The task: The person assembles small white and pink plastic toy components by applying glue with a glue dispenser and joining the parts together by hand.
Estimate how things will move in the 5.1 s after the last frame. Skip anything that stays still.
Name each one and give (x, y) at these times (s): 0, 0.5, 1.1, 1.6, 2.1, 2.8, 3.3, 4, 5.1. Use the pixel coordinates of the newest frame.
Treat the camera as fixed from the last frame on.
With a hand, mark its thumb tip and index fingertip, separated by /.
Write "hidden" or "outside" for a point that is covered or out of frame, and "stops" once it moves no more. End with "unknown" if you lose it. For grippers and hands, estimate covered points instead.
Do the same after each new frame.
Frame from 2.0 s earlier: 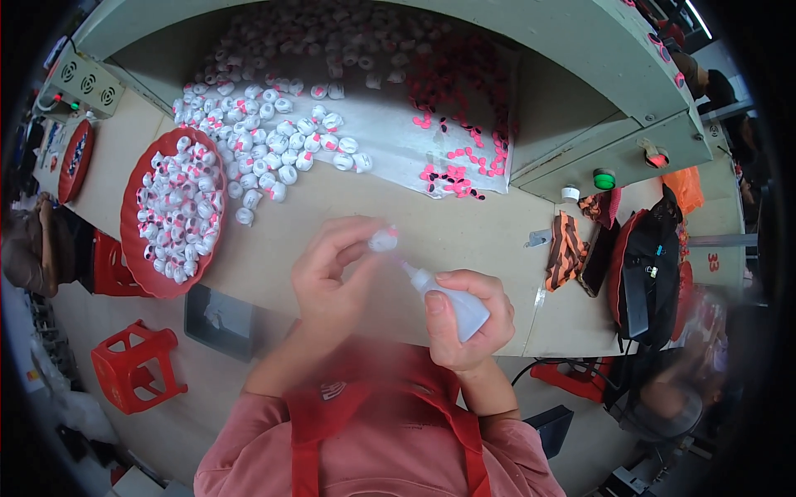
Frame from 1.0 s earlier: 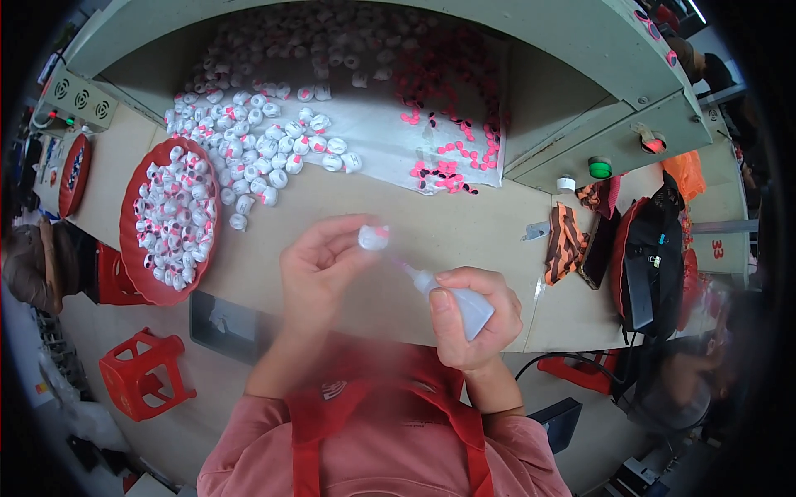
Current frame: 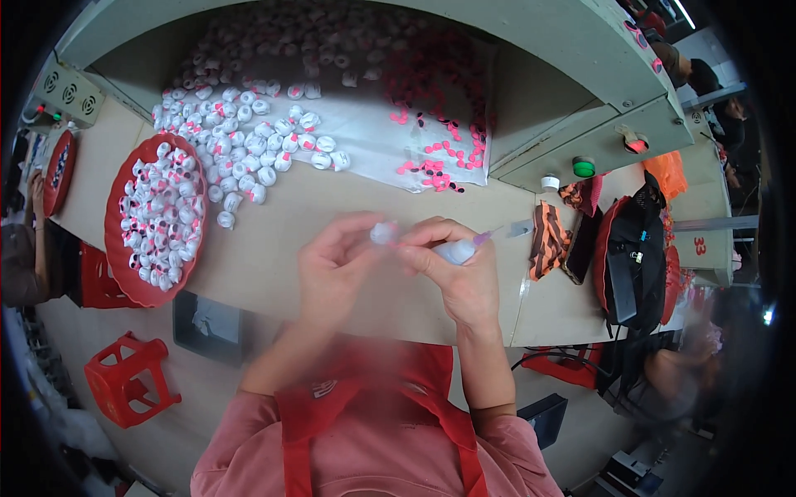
translucent glue bottle with needle tip: (456, 251) (437, 251) (419, 247) (372, 247) (413, 250) (448, 293) (449, 302) (446, 302) (471, 192)
white toy head with pink bow: (383, 232) (369, 236) (359, 231) (317, 241) hidden hidden hidden hidden hidden
white toy head with pink bow: (340, 160) (340, 160) (340, 160) (340, 160) (340, 160) (355, 239) (361, 234) (355, 229) (353, 235)
small pink plastic piece: hidden (380, 236) (369, 231) (325, 242) hidden hidden hidden hidden hidden
left hand: (384, 249)/(377, 217) (367, 251)/(367, 223) (352, 241)/(357, 218) (306, 249)/(309, 226) (288, 173)/(300, 148) (348, 244)/(356, 209) (361, 252)/(352, 217) (351, 246)/(347, 213) (345, 253)/(343, 217)
right hand: (406, 245)/(407, 237) (388, 246)/(393, 235) (373, 245)/(377, 231) (327, 250)/(329, 239) (376, 251)/(383, 222) (421, 285)/(445, 261) (419, 290)/(439, 271) (416, 287)/(431, 272) (461, 197)/(472, 185)

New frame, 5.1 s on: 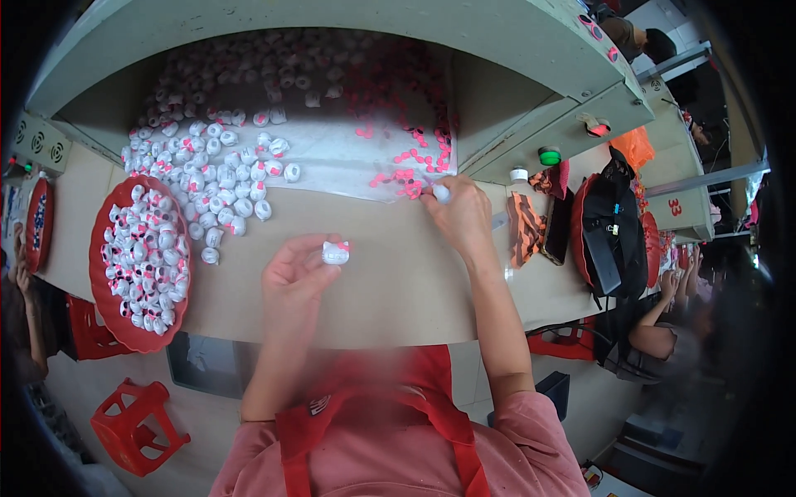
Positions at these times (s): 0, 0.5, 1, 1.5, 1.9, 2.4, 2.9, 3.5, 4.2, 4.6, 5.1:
translucent glue bottle with needle tip: (442, 193) (438, 260) (420, 258) (411, 267) (361, 272) (396, 264) (376, 254) (436, 312) (436, 300) (444, 298) (421, 235)
white toy head with pink bow: (336, 252) (369, 250) (358, 256) (356, 254) (305, 262) hidden hidden hidden hidden hidden hidden
white toy head with pink bow: (292, 173) (292, 173) (292, 173) (292, 173) (292, 173) (293, 189) (294, 205) (348, 250) (349, 242) (353, 244) (331, 243)
small pink plastic piece: hidden (393, 255) (368, 252) (365, 255) (311, 263) hidden hidden hidden hidden hidden hidden
left hand: (331, 271)/(324, 236) (370, 266)/(365, 237) (355, 269)/(353, 239) (350, 267)/(351, 239) (294, 271)/(294, 247) (281, 175)/(275, 161) (288, 216)/(290, 187) (351, 268)/(338, 237) (348, 261)/(338, 230) (351, 267)/(341, 230) (332, 263)/(321, 229)
right hand: (433, 199)/(442, 186) (395, 262)/(395, 248) (375, 261)/(382, 252) (371, 268)/(374, 251) (320, 271)/(324, 261) (352, 270)/(361, 249) (375, 273)/(384, 236) (405, 307)/(420, 286) (407, 295)/(416, 278) (415, 292)/(425, 274) (412, 241)/(413, 223)

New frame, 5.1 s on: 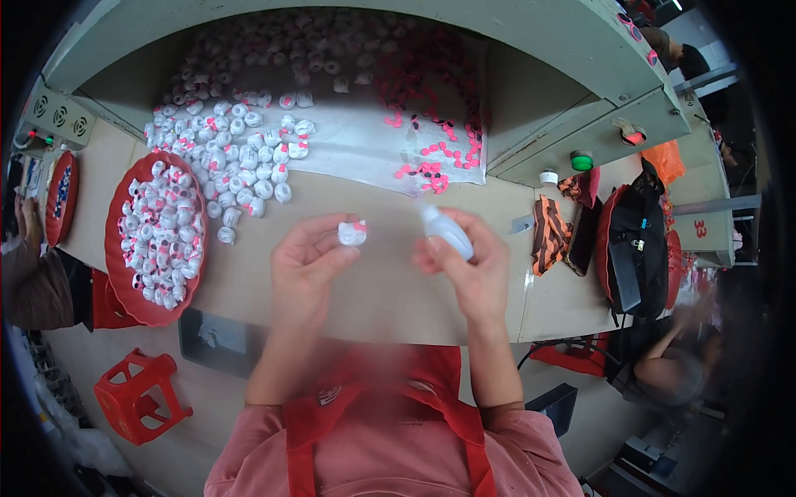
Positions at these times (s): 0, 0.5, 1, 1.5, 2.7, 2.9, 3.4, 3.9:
translucent glue bottle with needle tip: (448, 232) (474, 210) (477, 256) (438, 259) (557, 272) (520, 277) (484, 282) (552, 266)
white toy head with pink bow: (352, 232) (361, 242) (396, 248) (372, 255) (474, 244) hidden hidden hidden
small pink plastic piece: hidden hidden (425, 255) (385, 251) (468, 248) hidden hidden hidden
orange and black striped cloth: (550, 234) (550, 234) (550, 234) (550, 234) (527, 237) (478, 245) (442, 261) (560, 217)
left hand: (352, 253)/(343, 217) (357, 258)/(351, 225) (392, 262)/(386, 231) (370, 271)/(367, 240) (456, 245)/(462, 231) (472, 258)/(476, 241) (407, 260)/(416, 236) (188, 173)/(181, 151)
right hand: (437, 238)/(440, 220) (453, 207)/(461, 198) (430, 260)/(431, 250) (390, 260)/(398, 254) (531, 254)/(532, 253) (491, 267)/(497, 255) (476, 272)/(474, 262) (532, 257)/(550, 235)

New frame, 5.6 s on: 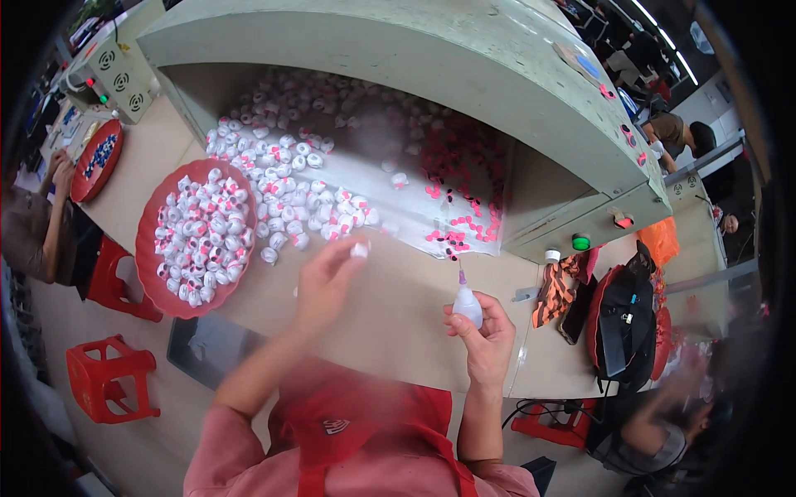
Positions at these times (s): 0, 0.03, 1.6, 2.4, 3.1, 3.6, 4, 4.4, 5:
translucent glue bottle with needle tip: (466, 307) (468, 306) (472, 370) (477, 364) (477, 365) (465, 257) (454, 312) (455, 316) (452, 320)
white toy head with pink bow: (359, 250) (361, 245) (413, 301) (411, 299) (410, 300) (392, 290) (402, 296) (408, 300) (408, 300)
left hand: (360, 259)/(365, 239) (362, 254)/(368, 235) (410, 324)/(407, 284) (404, 321)/(403, 284) (405, 319)/(403, 282) (389, 309)/(386, 273) (396, 310)/(399, 282) (403, 310)/(408, 289) (400, 310)/(407, 289)
right hand: (454, 315)/(464, 293) (455, 316)/(465, 295) (453, 359)/(471, 343) (453, 354)/(467, 339) (456, 353)/(468, 339) (461, 260)/(472, 256) (416, 312)/(422, 306) stops

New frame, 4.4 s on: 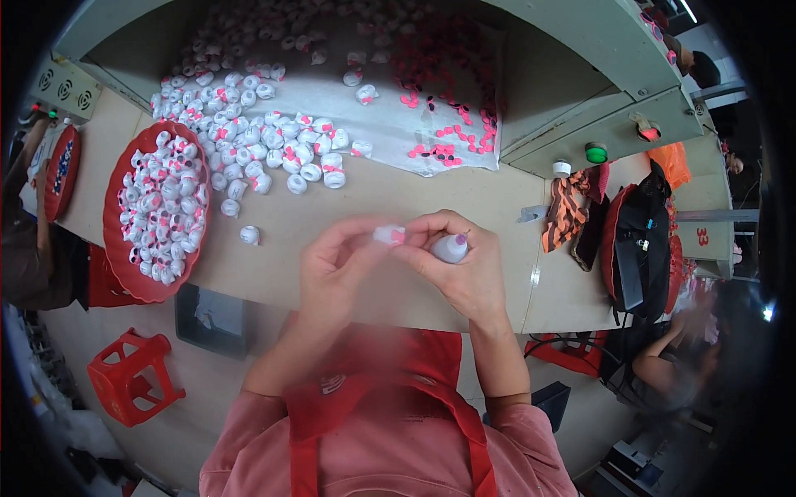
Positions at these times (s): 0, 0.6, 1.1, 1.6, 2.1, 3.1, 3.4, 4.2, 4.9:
translucent glue bottle with needle tip: (449, 248) (446, 254) (452, 260) (529, 224) (474, 221) (434, 260) (458, 248) (462, 241) (474, 264)
white toy head with pink bow: (388, 235) (389, 235) (377, 240) outside hidden hidden hidden hidden hidden
white toy head with pink bow: hidden hidden hidden hidden hidden hidden hidden (388, 230) (370, 216)
small pink plastic piece: (398, 236) (398, 238) (437, 158) (513, 2) hidden hidden hidden hidden hidden
left hand: (384, 248)/(387, 221) (381, 248)/(386, 222) (370, 251)/(374, 228) outside unknown
right hand: (403, 250)/(413, 238) (405, 252)/(411, 236) (403, 257)/(407, 244) (495, 217)/(491, 217) (447, 216)/(442, 217) (399, 264)/(398, 258) (429, 253)/(438, 227) (448, 256)/(458, 223) (464, 270)/(476, 238)

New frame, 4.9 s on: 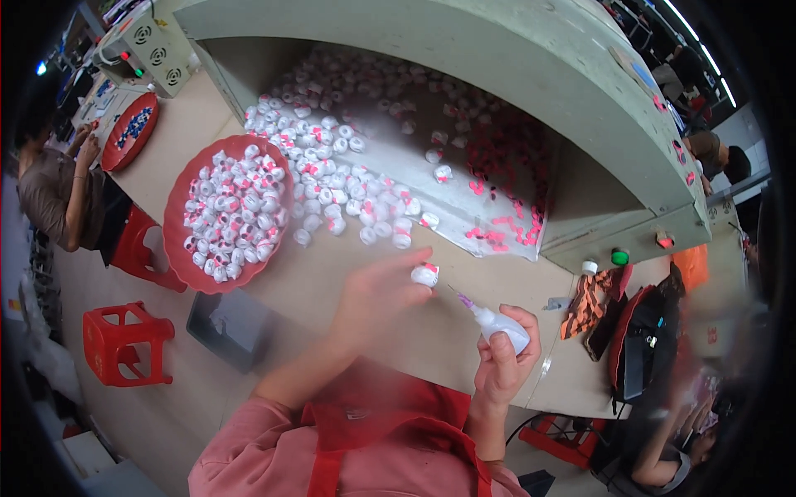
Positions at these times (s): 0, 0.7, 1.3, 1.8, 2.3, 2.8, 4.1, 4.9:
translucent glue bottle with needle tip: (502, 331) (519, 328) (522, 323) (524, 335) (521, 340) (513, 320) (495, 371) (503, 363)
white toy head with pink bow: hidden hidden hidden (416, 273) (403, 283) hidden hidden hidden
white toy head with pink bow: hidden hidden hidden hidden hidden (263, 106) (443, 292) (446, 290)
left hand: (422, 290)/(426, 257) (310, 64)/(306, 52) (318, 99)/(318, 96) (403, 269)/(419, 247) (404, 290)/(412, 268) (262, 122)/(250, 117) (439, 314)/(444, 274) (439, 308)/(448, 273)
right hand: (494, 334)/(508, 309) (513, 328)/(522, 311) (519, 322)/(523, 308) (521, 329)/(534, 307) (514, 344)/(527, 322) (512, 318)/(520, 301) (472, 359)/(496, 344) (481, 352)/(502, 339)

